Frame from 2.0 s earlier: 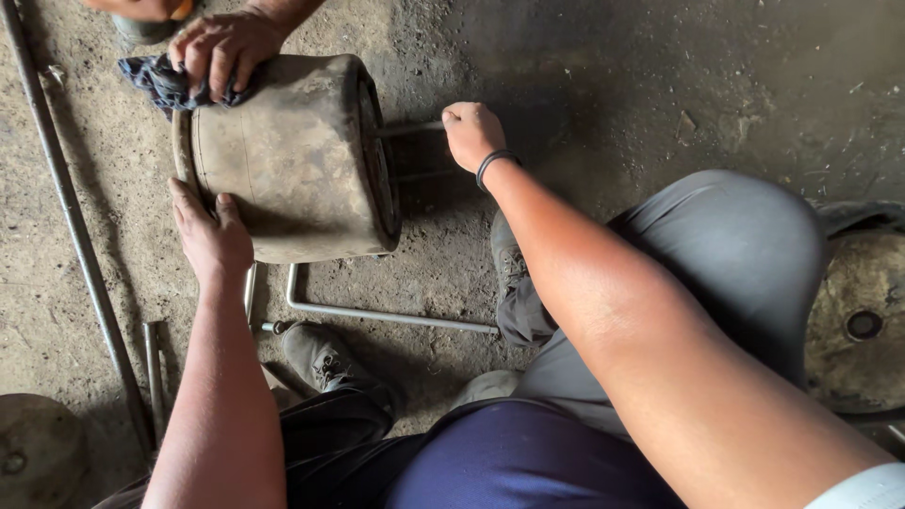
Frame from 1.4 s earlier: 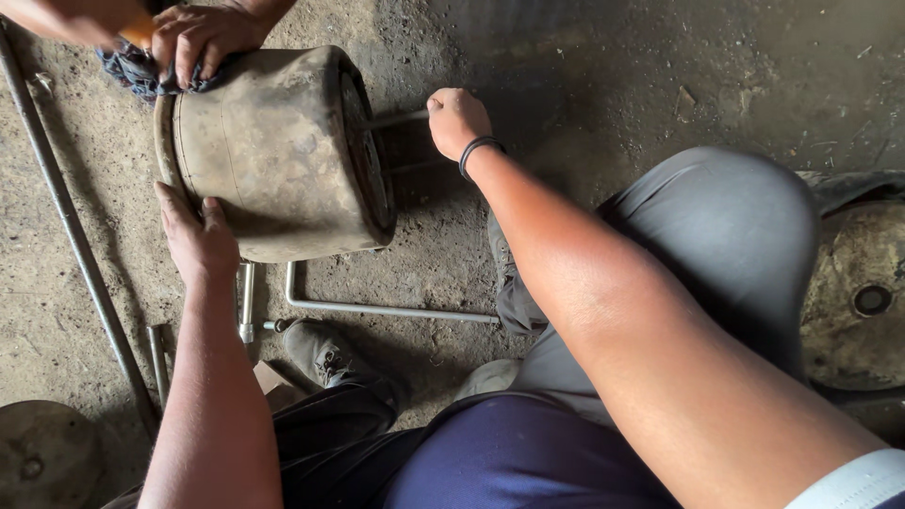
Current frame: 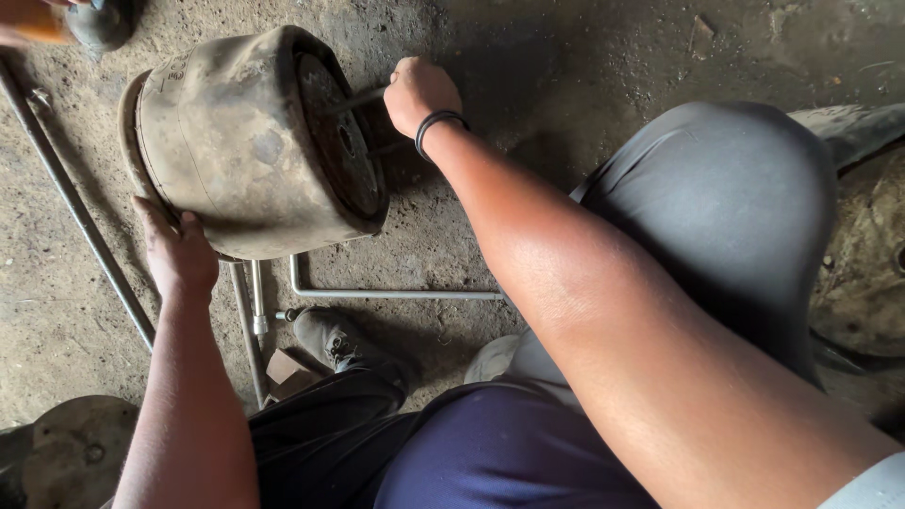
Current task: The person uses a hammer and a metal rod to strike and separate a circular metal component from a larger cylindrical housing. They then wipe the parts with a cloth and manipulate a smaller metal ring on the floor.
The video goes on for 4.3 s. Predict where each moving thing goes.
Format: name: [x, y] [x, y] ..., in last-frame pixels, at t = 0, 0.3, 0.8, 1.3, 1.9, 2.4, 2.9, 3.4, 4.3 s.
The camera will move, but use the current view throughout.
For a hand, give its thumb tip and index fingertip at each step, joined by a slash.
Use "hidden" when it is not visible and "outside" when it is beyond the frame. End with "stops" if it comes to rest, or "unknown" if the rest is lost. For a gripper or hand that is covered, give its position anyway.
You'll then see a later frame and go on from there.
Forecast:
rubber-covered cylindrical housing: [252, 144] [255, 147] [250, 145] [243, 147] [245, 145] [232, 146] [256, 147] [285, 159] [282, 171]
thick rusty metal disc with long bolts: [339, 136] [340, 137] [338, 138] [334, 137] [338, 141] [328, 134] [355, 142] [364, 155] [380, 177]
left hand: [188, 216]/[133, 193] [192, 218]/[136, 197] [190, 219]/[132, 199] [191, 221]/[134, 204] [264, 173]/[239, 154] [364, 104]/[415, 100] [404, 114]/[421, 99] [428, 117]/[447, 110] [423, 145]/[441, 146]
right hand: [399, 78]/[397, 82] [399, 79]/[397, 84] [398, 77]/[399, 83] [390, 77]/[398, 86] [380, 85]/[395, 99] [406, 114]/[406, 111] [415, 125]/[419, 126] [440, 127]/[440, 124] [481, 115]/[488, 117]

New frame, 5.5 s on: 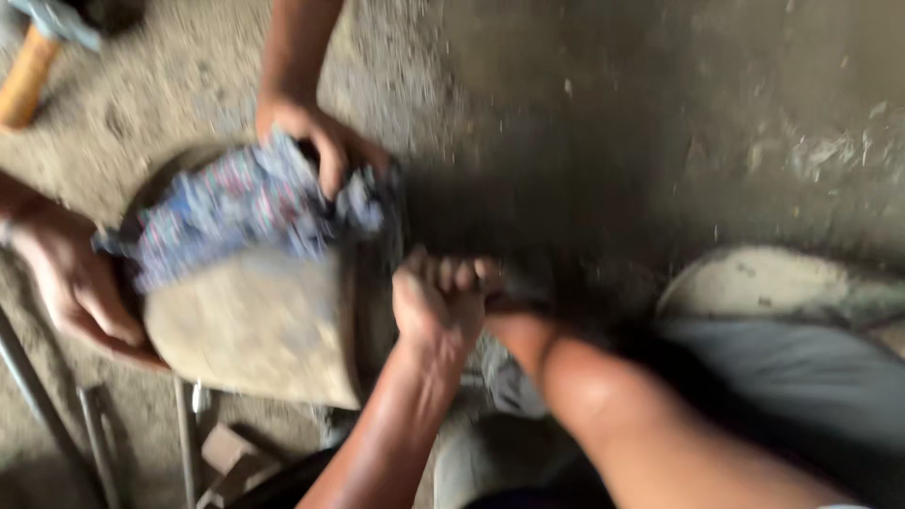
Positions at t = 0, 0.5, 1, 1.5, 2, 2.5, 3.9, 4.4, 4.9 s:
rubber-covered cylindrical housing: [262, 290] [268, 283] [269, 323] [308, 325] [288, 303] [216, 302] [65, 350] stops
thick rusty metal disc with long bolts: hidden hidden hidden hidden [400, 321] [297, 282] [347, 263] [394, 231] [374, 293]
left hand: [426, 242]/[428, 271] [427, 237]/[436, 270] [428, 284]/[435, 315] [443, 293]/[450, 321] [446, 315]/[455, 341] [300, 321]/[297, 383] [397, 305]/[410, 342] [424, 298]/[433, 316] [391, 338]/[405, 343]
right hand: [478, 244]/[475, 261] [487, 261]/[484, 276] [444, 270]/[453, 281] [441, 275]/[461, 290] [457, 285]/[480, 298] [427, 275]/[463, 263] [453, 275]/[458, 266] [461, 281]/[466, 283] [478, 264]/[491, 263]

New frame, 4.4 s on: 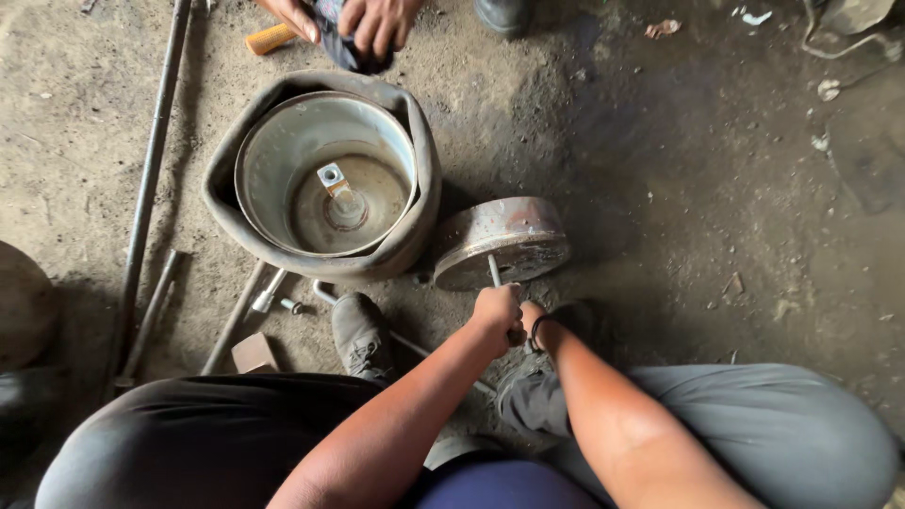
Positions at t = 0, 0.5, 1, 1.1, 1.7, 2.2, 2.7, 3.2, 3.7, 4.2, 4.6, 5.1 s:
left hand: [516, 284]/[516, 298] [488, 291]/[488, 306] [499, 291]/[497, 304] [497, 287]/[501, 304] [505, 298]/[500, 306] [513, 299]/[510, 306] [512, 298]/[508, 307] [504, 296]/[508, 305] [508, 296]/[507, 299] [508, 299]/[493, 304] [506, 293]/[500, 299] [503, 287]/[491, 291]
right hand: [509, 314]/[509, 320] [540, 299]/[547, 305] [525, 213]/[534, 199] [525, 214]/[532, 201] [526, 214]/[535, 205] [527, 213]/[536, 207] [525, 212]/[536, 208] [525, 211]/[536, 209] [525, 212]/[537, 209] [526, 211]/[537, 208] [525, 209]/[535, 206] [539, 213]/[546, 203]

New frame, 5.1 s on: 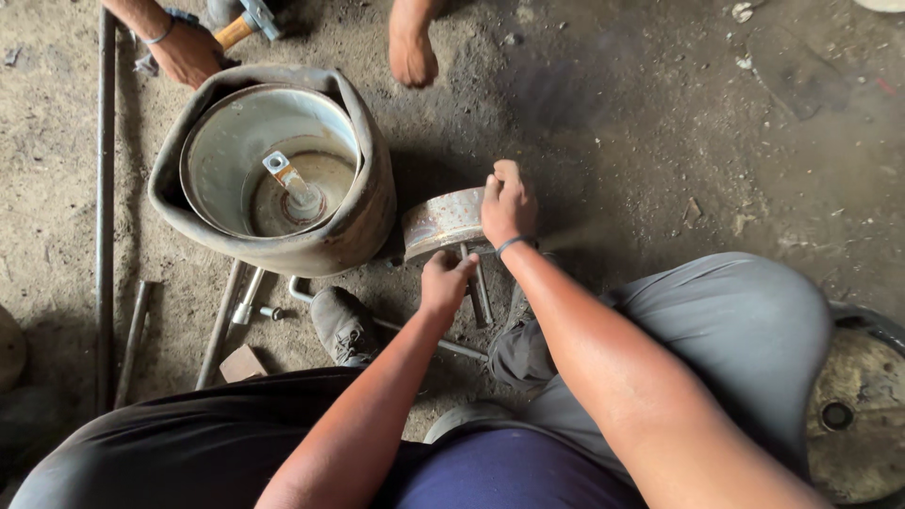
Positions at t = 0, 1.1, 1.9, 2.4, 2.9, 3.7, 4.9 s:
thick rusty metal disc with long bolts: [464, 222] [455, 229] [457, 226] [459, 224] [463, 221] [452, 231] [452, 247]
left hand: [475, 258]/[466, 265] [470, 267]/[465, 275] [478, 266]/[461, 271] [476, 265]/[463, 271] [480, 264]/[465, 263] [449, 266]/[449, 277] [462, 271]/[456, 277]
right hand: [492, 178]/[496, 168] [471, 216]/[474, 196] [473, 216]/[476, 206] [483, 211]/[491, 193] [487, 207]/[489, 207] [466, 293]/[471, 294] [454, 298]/[464, 300]

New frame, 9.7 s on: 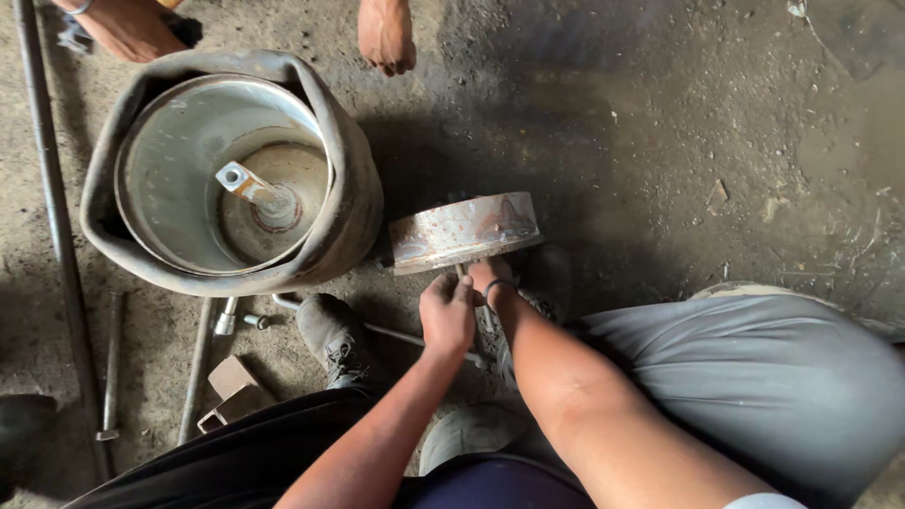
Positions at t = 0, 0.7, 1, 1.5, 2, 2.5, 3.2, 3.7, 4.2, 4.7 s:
thick rusty metal disc with long bolts: [464, 232] [466, 233] [468, 225] [471, 219] [463, 214] [460, 217] stops
left hand: [468, 277]/[471, 290] [470, 273]/[462, 289] [463, 269]/[468, 275] [466, 259]/[470, 263] [468, 260]/[463, 275] stops

